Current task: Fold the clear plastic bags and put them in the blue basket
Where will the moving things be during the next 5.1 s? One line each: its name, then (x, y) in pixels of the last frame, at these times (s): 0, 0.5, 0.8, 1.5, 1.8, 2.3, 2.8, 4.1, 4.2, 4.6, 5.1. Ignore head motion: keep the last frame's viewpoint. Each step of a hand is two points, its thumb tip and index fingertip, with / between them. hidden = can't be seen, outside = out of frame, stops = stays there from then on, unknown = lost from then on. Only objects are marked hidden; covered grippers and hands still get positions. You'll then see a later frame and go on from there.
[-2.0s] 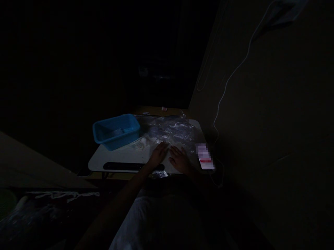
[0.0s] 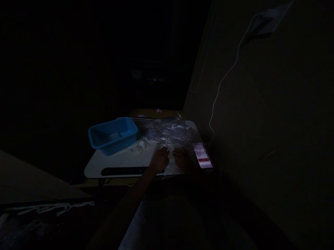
clear plastic bag: (170, 160) (170, 159) (169, 156) (162, 156) (161, 160) (166, 159) (163, 160) (162, 159) (161, 159) (160, 160) (159, 156)
left hand: (167, 159)/(169, 152) (169, 157)/(170, 151) (162, 145)/(163, 142) (150, 160)/(155, 154) (149, 161)/(154, 157) (159, 168)/(163, 159) (153, 161)/(157, 161) (153, 166)/(153, 162) (152, 167)/(152, 163) (149, 167)/(150, 166) (147, 157)/(146, 159)
right hand: (175, 159)/(170, 156) (174, 159)/(168, 155) (173, 159)/(168, 156) (172, 160)/(166, 158) (172, 161)/(166, 159) (172, 163)/(166, 160) (180, 164)/(170, 160) (171, 177)/(166, 161) (169, 176)/(165, 162) (170, 166)/(164, 161) (168, 152)/(168, 155)

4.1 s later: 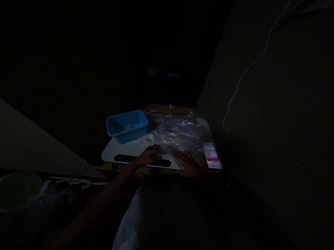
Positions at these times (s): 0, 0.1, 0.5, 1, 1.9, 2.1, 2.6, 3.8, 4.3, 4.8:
clear plastic bag: (169, 153) (169, 153) (167, 154) (166, 150) (166, 147) (167, 147) (167, 149) stops
left hand: (161, 159)/(161, 155) (159, 160)/(160, 156) (157, 159)/(157, 158) (155, 150)/(155, 152) unknown
right hand: (176, 172)/(173, 156) (175, 171)/(172, 156) (177, 161)/(171, 155) (176, 147)/(176, 150) (179, 152)/(179, 147) (179, 154)/(181, 145) (180, 154)/(183, 144) (182, 151)/(181, 144) (173, 153)/(169, 149) (173, 145)/(167, 143)

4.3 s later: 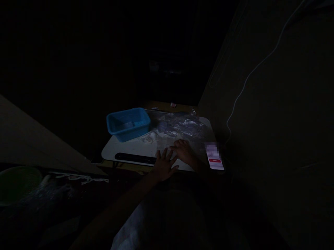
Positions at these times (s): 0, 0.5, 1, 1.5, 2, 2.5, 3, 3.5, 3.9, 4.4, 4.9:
left hand: (178, 167)/(179, 156) (178, 168)/(179, 156) (181, 167)/(181, 156) (182, 170)/(182, 158) (181, 171)/(182, 158) (179, 172)/(182, 159) (180, 172)/(182, 159) (179, 172)/(181, 157) (177, 169)/(174, 156) (164, 163)/(161, 152) (170, 153)/(168, 145)
right hand: (175, 152)/(170, 148) (175, 144)/(169, 142) (169, 148)/(164, 147) (172, 139)/(165, 137) (189, 154)/(181, 150) (192, 150)/(187, 145) (185, 156)/(183, 147) (185, 158)/(184, 149) (177, 159)/(176, 150) (180, 162)/(181, 152) (176, 154)/(177, 145)

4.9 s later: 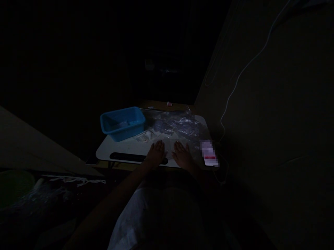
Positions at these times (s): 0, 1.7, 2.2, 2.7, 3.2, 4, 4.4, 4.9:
left hand: (166, 151)/(164, 143) (166, 162)/(171, 157) (162, 138)/(162, 140) (159, 146)/(160, 145) (157, 146)/(159, 148) (160, 155)/(163, 145) stops
right hand: (172, 153)/(173, 144) (184, 148)/(177, 144) (179, 140)/(173, 143) unknown

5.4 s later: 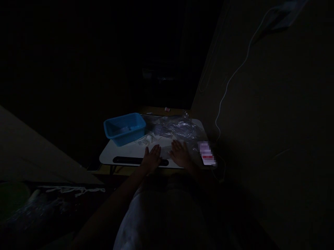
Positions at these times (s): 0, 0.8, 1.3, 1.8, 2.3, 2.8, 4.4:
left hand: (161, 157)/(162, 148) (160, 157)/(162, 148) (159, 150)/(161, 145) (162, 146)/(160, 147) (162, 147)/(161, 148) (160, 149)/(162, 148) unknown
right hand: (170, 152)/(171, 144) (172, 150)/(168, 144) (170, 150)/(167, 150) (169, 144)/(168, 145) (170, 148)/(170, 149) (172, 150)/(170, 147) (175, 149)/(175, 154)

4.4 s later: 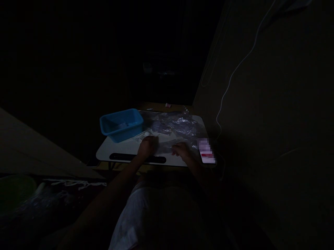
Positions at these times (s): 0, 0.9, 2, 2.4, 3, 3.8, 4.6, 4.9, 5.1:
right hand: (173, 147)/(173, 151) (172, 148)/(172, 139) (171, 146)/(169, 140) (164, 148)/(163, 142) (161, 148)/(162, 140) (161, 148)/(162, 141) (174, 143)/(176, 137) (178, 145)/(178, 137) (178, 145)/(178, 137)

